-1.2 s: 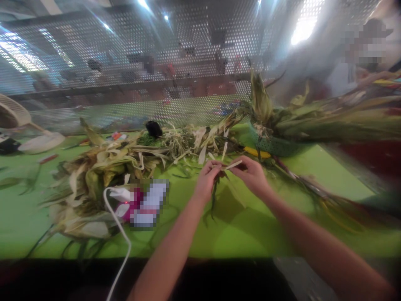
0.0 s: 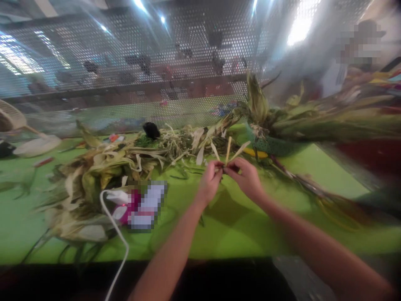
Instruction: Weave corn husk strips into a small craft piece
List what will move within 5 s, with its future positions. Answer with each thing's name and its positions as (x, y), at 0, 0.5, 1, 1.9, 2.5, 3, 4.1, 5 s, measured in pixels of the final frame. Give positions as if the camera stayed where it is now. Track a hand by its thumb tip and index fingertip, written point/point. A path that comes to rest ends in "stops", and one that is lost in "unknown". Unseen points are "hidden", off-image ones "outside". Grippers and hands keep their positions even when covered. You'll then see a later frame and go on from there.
woven corn husk strips: (224, 167) (226, 168) (225, 168) (224, 171) (224, 170) (221, 169) (222, 176) (221, 174)
left hand: (222, 169)/(222, 166) (226, 172)/(223, 167) (225, 171)/(223, 168) (226, 175)/(224, 172) (226, 174)/(223, 174) (224, 174)/(220, 174) (224, 182)/(224, 181) (228, 179)/(225, 178)
right hand: (226, 170)/(228, 172) (225, 169)/(230, 167) (225, 167)/(232, 169) (225, 169)/(229, 170) (229, 162)/(228, 162) (225, 170)/(225, 168) (225, 174)/(227, 177) (227, 173)/(219, 171)

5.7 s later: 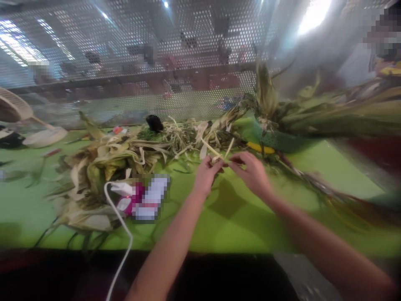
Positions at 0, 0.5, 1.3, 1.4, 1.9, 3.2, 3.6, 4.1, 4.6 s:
woven corn husk strips: (224, 161) (226, 162) (232, 166) (233, 165) (234, 169) (221, 163) (215, 164) (227, 164) (230, 166)
left hand: (223, 160)/(219, 161) (225, 161)/(222, 164) (234, 167)/(232, 169) (234, 168)/(232, 168) (237, 177)/(237, 173) (222, 159)/(224, 162) (216, 155)/(217, 161) (225, 160)/(228, 167) (228, 164)/(231, 171)
right hand: (231, 164)/(232, 163) (233, 160)/(232, 165) (239, 156)/(241, 163) (239, 155)/(244, 164) (233, 163)/(235, 166) (226, 171)/(225, 172) (225, 179)/(225, 181) (234, 158)/(238, 165) (236, 158)/(235, 159)

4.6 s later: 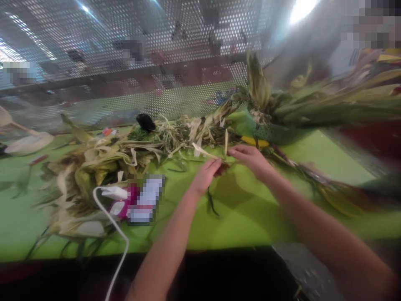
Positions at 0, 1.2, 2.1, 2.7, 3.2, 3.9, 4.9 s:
woven corn husk strips: (224, 162) (219, 160) (216, 161) (221, 159) (226, 159) (225, 162) (220, 161)
left hand: (222, 160)/(225, 167) (216, 157)/(217, 158) unknown
right hand: (229, 153)/(229, 155) (228, 159)/(228, 159) (224, 165)/(224, 170) (221, 159)/(224, 160) (225, 157)/(227, 158) (228, 156)/(231, 158) (223, 163)/(228, 165)

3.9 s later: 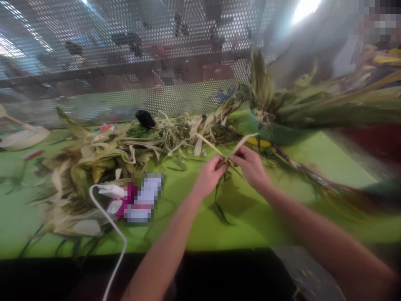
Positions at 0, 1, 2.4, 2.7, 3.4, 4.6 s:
woven corn husk strips: (227, 161) (222, 160) (230, 165) (223, 162) (213, 162) (217, 163)
left hand: (232, 165)/(229, 166) (221, 158)/(220, 162) (237, 171)/(234, 173) (222, 158)/(221, 164) (216, 157)/(216, 159) (217, 159)/(215, 159)
right hand: (230, 155)/(233, 158) (224, 163)/(229, 165) (225, 159)/(228, 159) (224, 164)/(227, 165) (219, 173)/(211, 170) (225, 166)/(226, 167)

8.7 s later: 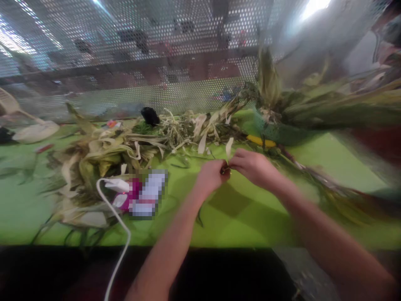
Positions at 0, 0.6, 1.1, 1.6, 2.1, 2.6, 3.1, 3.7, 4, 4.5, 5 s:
woven corn husk strips: (226, 167) (225, 167) (223, 164) (224, 157) (214, 161) (215, 161) (215, 162) (216, 161) (211, 159) (221, 158) (225, 159)
left hand: (227, 172)/(227, 173) (226, 171)/(227, 173) (227, 170)/(222, 172) (228, 158)/(225, 161) (221, 154)/(218, 154) (220, 154)/(217, 157) (220, 155)/(218, 158) (219, 154)/(218, 159) (214, 151)/(213, 157) (219, 151)/(219, 162) (224, 156)/(222, 163)
right hand: (233, 165)/(231, 169) (230, 167)/(222, 168) (230, 165)/(226, 167) (237, 153)/(238, 153) (219, 175)/(214, 174) (219, 173)/(216, 168) (226, 172)/(220, 171) (222, 169)/(220, 170) (217, 185)/(218, 187) (230, 159)/(230, 161) (230, 155)/(229, 155)

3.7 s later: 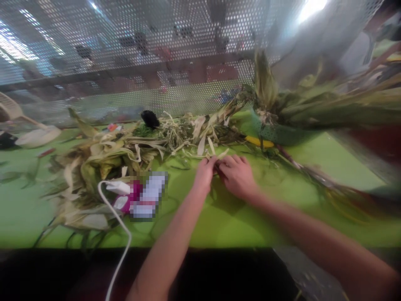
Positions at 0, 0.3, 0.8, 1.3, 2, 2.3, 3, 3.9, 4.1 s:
woven corn husk strips: (215, 162) (209, 160) (219, 159) (224, 160) (230, 162) (233, 163) (221, 158) stops
left hand: (218, 155)/(217, 160) (212, 152)/(212, 158) (218, 152)/(218, 163) (223, 157)/(221, 164) (231, 168)/(231, 167) (236, 169)/(238, 173) (221, 156)/(222, 159) stops
right hand: (221, 170)/(219, 170) (216, 185)/(218, 188) (228, 160)/(229, 162) (228, 156)/(227, 156) (232, 155)/(234, 153) (232, 156)/(234, 160) (228, 159)/(231, 161) (223, 164)/(229, 169) (225, 166)/(228, 170)

